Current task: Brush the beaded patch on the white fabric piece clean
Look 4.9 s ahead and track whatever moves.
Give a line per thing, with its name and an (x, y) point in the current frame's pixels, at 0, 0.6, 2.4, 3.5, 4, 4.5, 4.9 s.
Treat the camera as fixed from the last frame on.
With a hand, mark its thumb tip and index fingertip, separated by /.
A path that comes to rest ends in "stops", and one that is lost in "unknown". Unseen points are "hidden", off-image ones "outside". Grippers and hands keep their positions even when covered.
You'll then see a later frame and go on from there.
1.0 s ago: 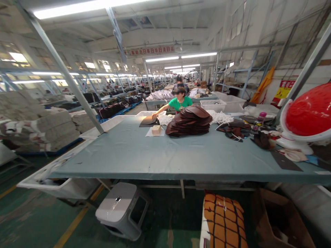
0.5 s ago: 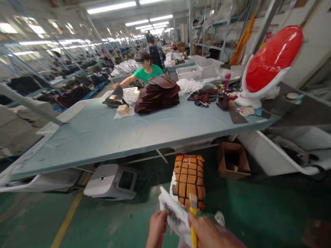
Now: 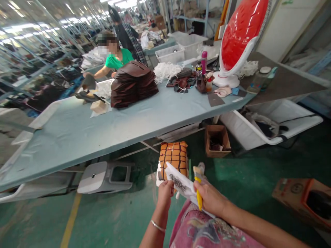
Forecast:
yellow-handled paintbrush: (179, 185) (201, 162) (163, 112) (161, 110) (161, 110) (162, 111) (160, 108)
red-handled wire brush: (179, 185) (184, 159) (161, 115) stops
white fabric piece: (182, 186) (189, 161) (160, 113) (161, 111) (161, 111) (162, 112) (161, 116)
left hand: (173, 182)/(171, 186) (179, 156)/(177, 158) (157, 113)/(158, 114) (154, 115)/(155, 110) unknown

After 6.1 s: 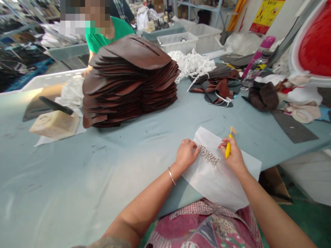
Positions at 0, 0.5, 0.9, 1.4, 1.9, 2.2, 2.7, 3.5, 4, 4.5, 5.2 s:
yellow-handled paintbrush: (230, 143) (231, 146) (231, 146) (230, 146) (228, 146) (228, 147) (228, 147) (228, 147) (245, 148) (314, 176) (271, 179)
red-handled wire brush: (211, 158) (211, 157) (215, 159) (214, 159) (215, 158) (214, 156) (217, 160) (215, 158) stops
white fabric piece: (221, 169) (224, 171) (229, 173) (228, 173) (228, 174) (223, 173) (228, 175) (223, 174) (230, 174) (225, 171) (229, 174)
left hand: (198, 148)/(196, 150) (200, 147)/(200, 150) (210, 153)/(211, 154) (213, 154)/(212, 156) (215, 153)/(214, 155) (221, 140)/(215, 142) (217, 156)/(215, 159) (217, 144)/(216, 146) (214, 180)/(209, 185) (191, 165)/(190, 160) (193, 152)/(191, 156)
right hand: (221, 147)/(223, 143) (222, 148)/(225, 145) (223, 149)/(224, 145) (224, 151)/(224, 145) (224, 155)/(223, 146) (224, 156)/(223, 146) (223, 155)/(222, 146) (223, 155)/(222, 146) (237, 149)/(238, 145) (289, 173)/(288, 169) (256, 182)/(261, 174)

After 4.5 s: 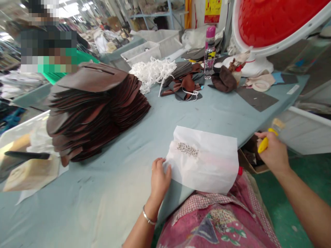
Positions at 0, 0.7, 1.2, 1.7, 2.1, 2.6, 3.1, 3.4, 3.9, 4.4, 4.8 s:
yellow-handled paintbrush: (269, 136) (237, 153) (197, 153) (198, 140) (211, 151) (214, 175) (217, 182) (221, 184) (226, 186) (237, 148) (207, 124)
red-handled wire brush: (191, 151) (190, 151) (238, 175) (185, 179) (187, 176) (191, 189) (190, 194) (191, 197) (191, 198) (187, 192) (194, 189)
white fabric piece: (203, 160) (203, 161) (207, 151) (193, 159) (195, 159) (199, 169) (200, 169) (202, 169) (206, 172) (213, 178) (229, 193)
left hand: (169, 166)/(168, 162) (167, 154)/(167, 158) (173, 159)/(177, 161) (178, 146)/(186, 145) (184, 149)/(188, 151) (185, 156)/(190, 161) (184, 162)/(191, 164) (187, 166)/(192, 168) (189, 169)/(194, 172) (185, 163)/(188, 160) (198, 164)/(188, 146)
right hand: (252, 141)/(252, 138) (226, 160)/(228, 152) (200, 159)/(192, 157) (190, 140)/(194, 139) (201, 154)/(205, 151) (202, 178)/(207, 176) (210, 187)/(211, 186) (215, 191)/(214, 190) (222, 191)/(222, 193) (223, 157)/(231, 152) (191, 137)/(199, 132)

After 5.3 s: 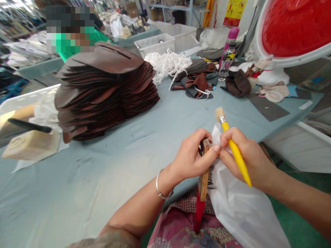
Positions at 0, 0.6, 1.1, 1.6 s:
yellow-handled paintbrush: (232, 145) (232, 177) (242, 191) (250, 189)
red-handled wire brush: (202, 189) (201, 196) (208, 196) (206, 197)
white fabric piece: (241, 203) (233, 206) (234, 201) (234, 202)
left hand: (221, 148)/(214, 147) (211, 171)/(205, 168) (219, 182)/(210, 178) (219, 190)/(213, 187)
right hand: (218, 149)/(224, 148) (227, 181)/(225, 185) (239, 192)/(240, 201) (235, 185)/(239, 183)

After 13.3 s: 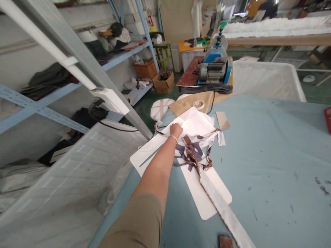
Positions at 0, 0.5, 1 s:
white fabric piece: (193, 124) (200, 147) hidden
left hand: (183, 126)/(180, 127) (190, 148)/(186, 148) unknown

